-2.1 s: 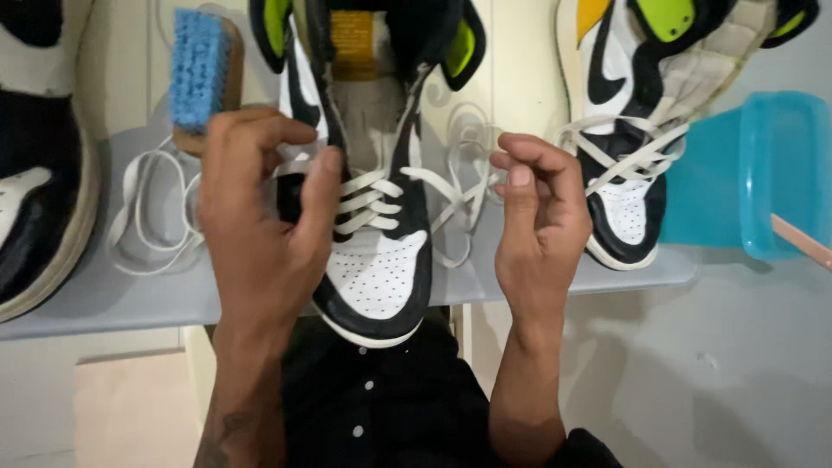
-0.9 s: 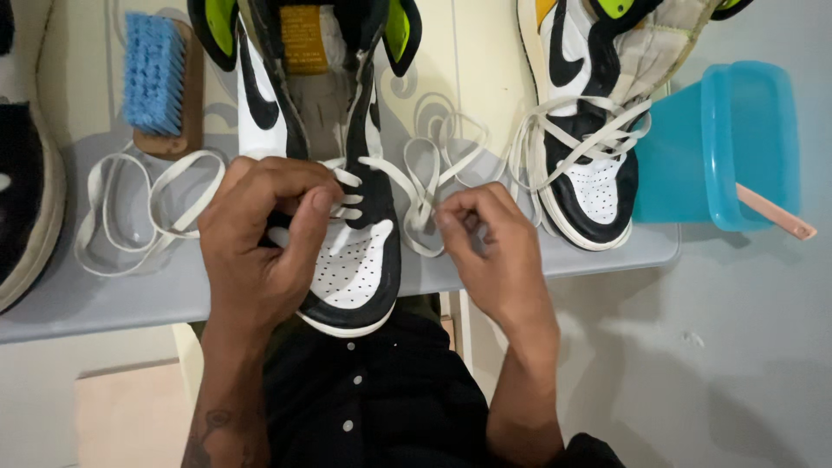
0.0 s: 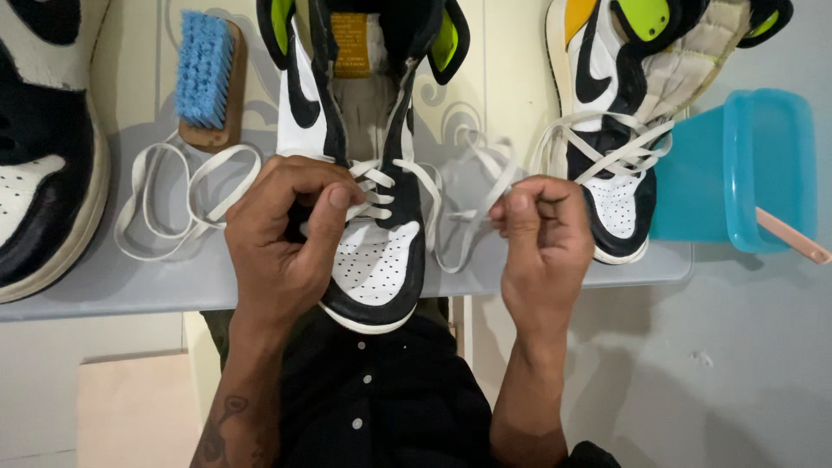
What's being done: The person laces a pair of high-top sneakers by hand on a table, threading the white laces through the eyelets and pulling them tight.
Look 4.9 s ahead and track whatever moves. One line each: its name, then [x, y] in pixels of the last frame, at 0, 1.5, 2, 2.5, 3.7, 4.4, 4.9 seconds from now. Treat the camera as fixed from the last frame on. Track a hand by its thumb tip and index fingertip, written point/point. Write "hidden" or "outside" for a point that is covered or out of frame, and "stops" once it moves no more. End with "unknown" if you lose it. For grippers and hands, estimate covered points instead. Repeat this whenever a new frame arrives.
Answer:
black and white high-top sneaker: [364, 153] [364, 153] [364, 153] [365, 151] [348, 141] stops
white flat shoelace: [369, 186] [358, 186] [354, 181] [357, 179] [334, 169] stops
left hand: [342, 183]/[352, 195] [293, 203]/[306, 206] [280, 120]/[290, 132] [301, 124]/[299, 138] [294, 129]/[296, 142] [292, 126]/[303, 132] [306, 134]/[304, 143]
right hand: [520, 193]/[517, 197] [538, 217]/[539, 214] [465, 161]/[461, 159] [437, 144]/[438, 142] [348, 151]/[349, 140] [337, 138]/[335, 133] [340, 141]/[340, 134]

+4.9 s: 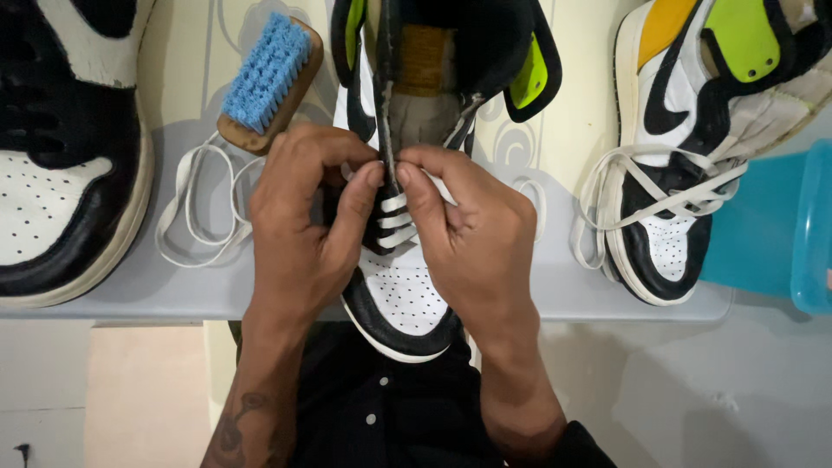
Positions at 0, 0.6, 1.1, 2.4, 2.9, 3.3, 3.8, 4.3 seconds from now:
black and white high-top sneaker: [413, 169] [412, 171] [421, 169] [420, 175] [417, 177] [417, 177] [425, 182] [421, 184]
left hand: [374, 163]/[369, 171] [255, 139]/[269, 151] [378, 160]/[362, 167] [378, 154]/[355, 196] [288, 141]/[305, 176] [347, 167]/[339, 220] [375, 137]/[345, 198] [332, 119]/[328, 140]
right hand: [407, 172]/[404, 160] [425, 192]/[431, 213] [448, 186]/[436, 209] [453, 207]/[452, 212] [435, 210]/[438, 217] [435, 207]/[435, 214] [430, 206]/[433, 214] [433, 204]/[437, 205]

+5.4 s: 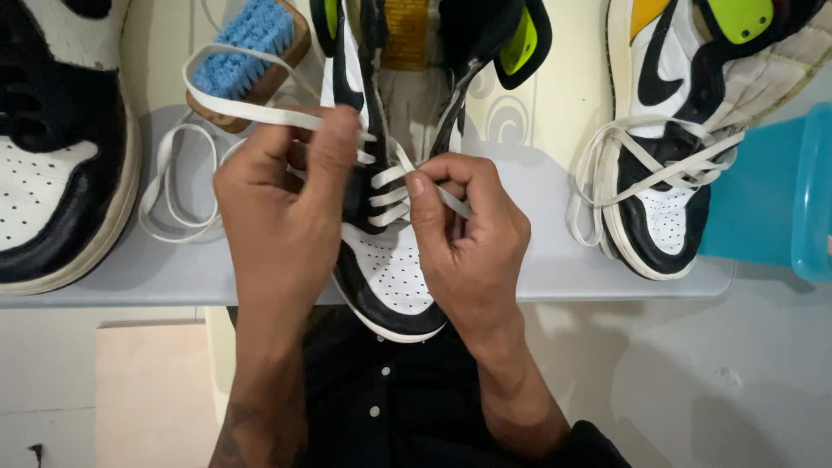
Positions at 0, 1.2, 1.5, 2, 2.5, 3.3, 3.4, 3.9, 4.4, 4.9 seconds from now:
left hand: [345, 117]/[351, 135] [346, 127]/[353, 142] [219, 85]/[233, 118] [212, 86]/[230, 113] [363, 152]/[361, 144] [353, 158]/[336, 144] [347, 163]/[349, 185] [278, 140]/[301, 129] [351, 134]/[357, 147] [237, 100]/[262, 117]
right hand: [418, 177]/[425, 182] [443, 165]/[443, 182] [476, 164]/[469, 152] [486, 167]/[473, 151] [473, 171]/[461, 152] [467, 173]/[456, 155] [468, 170]/[459, 148] [455, 174]/[440, 153] [452, 168]/[435, 153] [452, 175]/[451, 144]

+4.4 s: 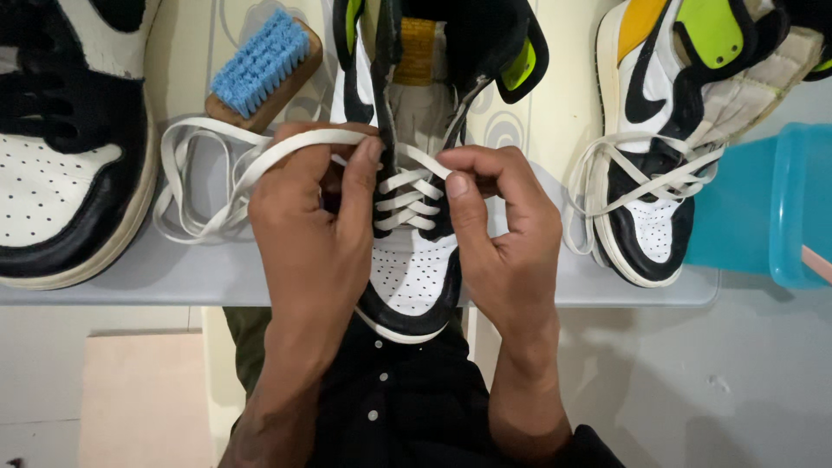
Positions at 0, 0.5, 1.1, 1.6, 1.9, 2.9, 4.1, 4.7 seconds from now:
left hand: [369, 142]/[373, 154] [265, 109]/[286, 125] [257, 110]/[270, 138] [257, 103]/[281, 117] [352, 129]/[353, 170] [363, 128]/[364, 159] [317, 117]/[333, 131] [366, 133]/[371, 144]
right hand: [461, 174]/[444, 161] [459, 182]/[459, 154] [466, 176]/[463, 157] [468, 175]/[469, 156] [448, 187]/[456, 155] [450, 172]/[453, 167] stops

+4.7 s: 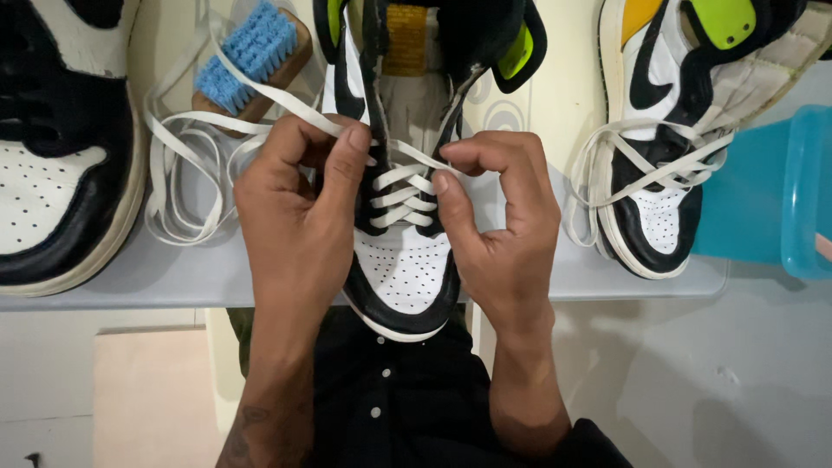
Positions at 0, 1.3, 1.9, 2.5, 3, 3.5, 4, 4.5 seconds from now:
white flat shoelace: [397, 175] [385, 178] [379, 179] [384, 178] [378, 180] [392, 174] [395, 175] [384, 178]
left hand: [355, 128]/[361, 140] [350, 127]/[352, 137] [356, 130]/[341, 179] [329, 158]/[354, 145] [342, 133]/[355, 137] [320, 121]/[338, 130] [348, 129]/[357, 141] [340, 124]/[350, 135]
right hand: [445, 170]/[450, 157] [402, 153]/[402, 139] [402, 141]/[394, 145] [406, 141]/[399, 149] [395, 150]/[397, 142] [450, 150]/[440, 143] [443, 168]/[442, 161] [403, 150]/[394, 135]

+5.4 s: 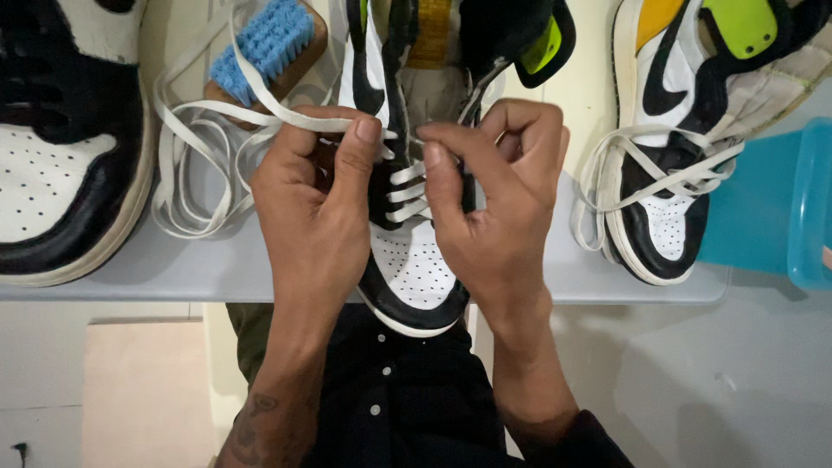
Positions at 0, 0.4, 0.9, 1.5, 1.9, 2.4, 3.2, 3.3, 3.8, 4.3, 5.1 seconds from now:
left hand: [364, 118]/[372, 131] [361, 120]/[373, 138] [392, 132]/[386, 146] [387, 131]/[387, 147] [390, 130]/[372, 170] [383, 127]/[383, 150] [382, 128]/[382, 151] [382, 130]/[385, 150] [380, 143]/[397, 111] [389, 147]/[395, 129] [377, 140]/[391, 129]
right hand: [434, 140]/[423, 123] [430, 140]/[414, 128] [430, 143]/[429, 131] [444, 153]/[429, 139] [443, 171]/[433, 156] [458, 186]/[466, 161] [471, 156]/[471, 153] [471, 155]/[472, 153] [442, 159]/[437, 126] [433, 142]/[422, 136] [434, 140]/[427, 135]

